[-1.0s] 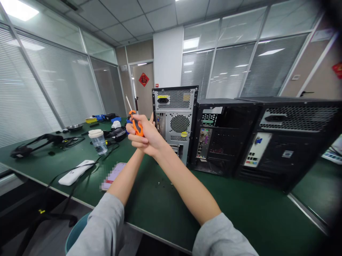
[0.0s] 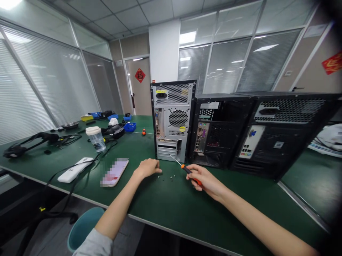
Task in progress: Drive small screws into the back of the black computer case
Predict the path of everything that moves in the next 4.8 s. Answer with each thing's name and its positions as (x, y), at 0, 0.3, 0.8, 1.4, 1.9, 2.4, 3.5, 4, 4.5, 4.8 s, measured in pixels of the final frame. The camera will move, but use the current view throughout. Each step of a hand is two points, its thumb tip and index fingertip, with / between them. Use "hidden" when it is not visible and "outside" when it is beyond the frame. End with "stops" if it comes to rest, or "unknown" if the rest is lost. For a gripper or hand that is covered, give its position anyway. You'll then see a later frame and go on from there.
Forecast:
orange and black screwdriver: (190, 173) (194, 180) (201, 170) (195, 161) (190, 168) (190, 169) (181, 173) (174, 175) (155, 176) (153, 174)
small metal screw: (159, 176) (160, 172) (162, 164) (164, 154) (163, 154) (163, 155) (164, 154) (165, 149) (156, 156) (156, 154)
left hand: (161, 171)/(158, 168) (160, 176)/(157, 174) (162, 164)/(161, 165) (164, 155)/(163, 153) (162, 154)/(161, 153) (163, 155)/(162, 153) (164, 158)/(163, 151) (153, 149)/(153, 145) (151, 154)/(155, 151) (151, 154)/(153, 149)
right hand: (188, 175)/(186, 170) (192, 180)/(191, 178) (199, 170)/(198, 167) (194, 164)/(191, 161) (191, 172)/(186, 165) (191, 172)/(186, 166) (179, 175)/(179, 176) (169, 166)/(170, 169) (155, 168)/(154, 172) (153, 167)/(153, 170)

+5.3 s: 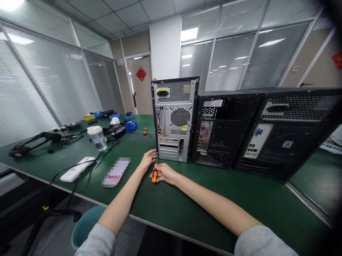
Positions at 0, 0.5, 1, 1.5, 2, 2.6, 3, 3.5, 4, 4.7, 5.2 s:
left hand: (153, 158)/(157, 150) (155, 159)/(157, 152) (156, 154)/(156, 155) (158, 159)/(158, 163) (159, 160)/(158, 163) (159, 159)/(158, 162) (159, 159)/(158, 162) (159, 158)/(158, 162) (157, 164)/(159, 164) stops
right hand: (155, 166)/(154, 169) (154, 164)/(152, 168) (155, 164)/(152, 166) (154, 163)/(150, 166) (148, 170)/(150, 172) (151, 170)/(151, 171) (152, 172)/(152, 170) (150, 171)/(152, 170) (149, 171)/(151, 172) (152, 173)/(152, 172) (152, 170)/(153, 172)

